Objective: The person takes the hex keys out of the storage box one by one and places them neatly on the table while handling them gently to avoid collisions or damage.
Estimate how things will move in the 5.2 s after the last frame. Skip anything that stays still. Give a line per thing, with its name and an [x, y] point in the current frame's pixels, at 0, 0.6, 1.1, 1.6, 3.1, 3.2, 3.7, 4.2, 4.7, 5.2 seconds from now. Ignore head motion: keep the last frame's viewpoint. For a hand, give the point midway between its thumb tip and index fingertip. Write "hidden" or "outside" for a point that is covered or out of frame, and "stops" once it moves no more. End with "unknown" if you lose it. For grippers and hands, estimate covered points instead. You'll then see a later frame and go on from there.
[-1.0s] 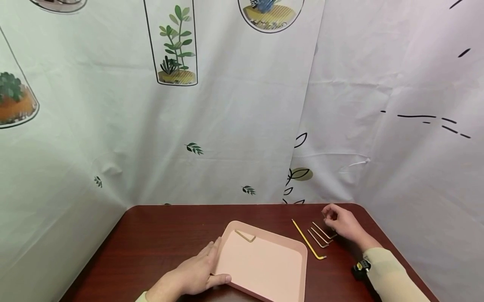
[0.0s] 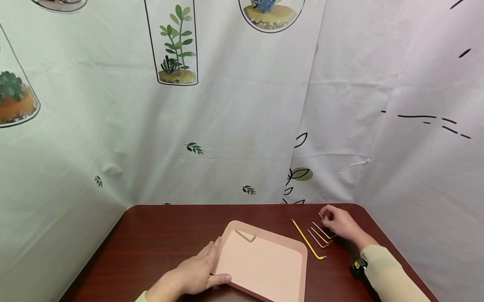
right hand: [321, 221] [321, 222] [320, 223] [320, 224] [321, 224] [321, 224] [320, 223] [316, 219] [307, 215] [295, 214]

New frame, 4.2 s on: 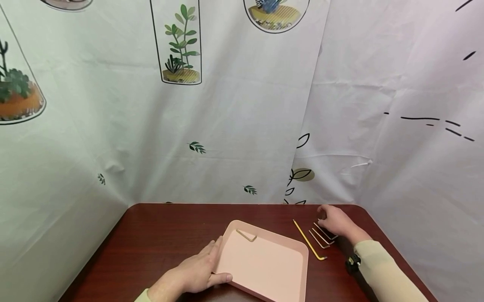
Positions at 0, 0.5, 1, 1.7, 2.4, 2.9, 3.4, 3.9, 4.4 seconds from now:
right hand: [318, 220] [309, 216] [297, 214] [276, 215] [259, 220] [254, 226] [247, 231] [242, 234] [239, 238]

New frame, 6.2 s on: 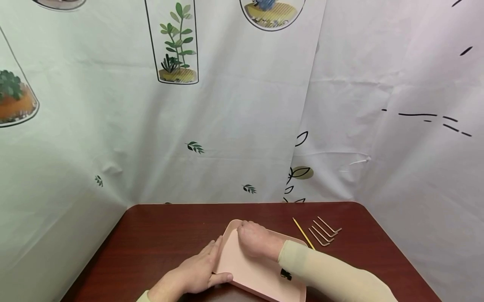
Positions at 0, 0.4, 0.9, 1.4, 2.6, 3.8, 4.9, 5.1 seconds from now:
small metal hex key: hidden hidden hidden hidden [240, 240] [245, 236] [248, 233] [249, 232]

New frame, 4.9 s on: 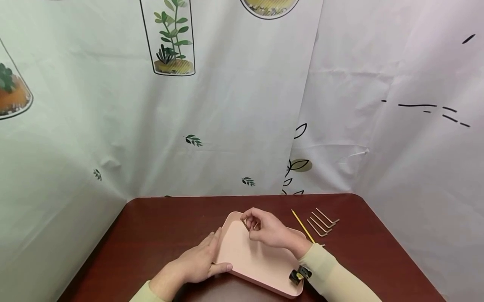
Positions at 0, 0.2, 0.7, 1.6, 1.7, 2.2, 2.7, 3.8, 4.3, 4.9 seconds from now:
small metal hex key: [247, 226] [247, 225] [248, 224] [249, 220] [250, 219] [255, 217] [262, 214] [278, 210] [284, 210] [291, 207]
right hand: [244, 230] [244, 229] [245, 227] [247, 223] [248, 223] [253, 220] [259, 217] [275, 213] [282, 212] [290, 209]

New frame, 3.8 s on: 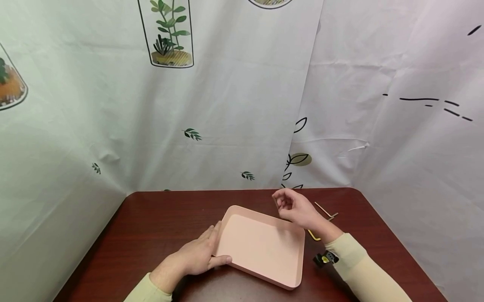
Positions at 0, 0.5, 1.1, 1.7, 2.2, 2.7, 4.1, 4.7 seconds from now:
small metal hex key: [277, 205] [283, 205] [291, 202] [300, 200] [307, 197] [314, 193] [325, 197] [325, 198]
right hand: [275, 207] [281, 207] [289, 204] [299, 203] [306, 199] [312, 195] [323, 199] [324, 202]

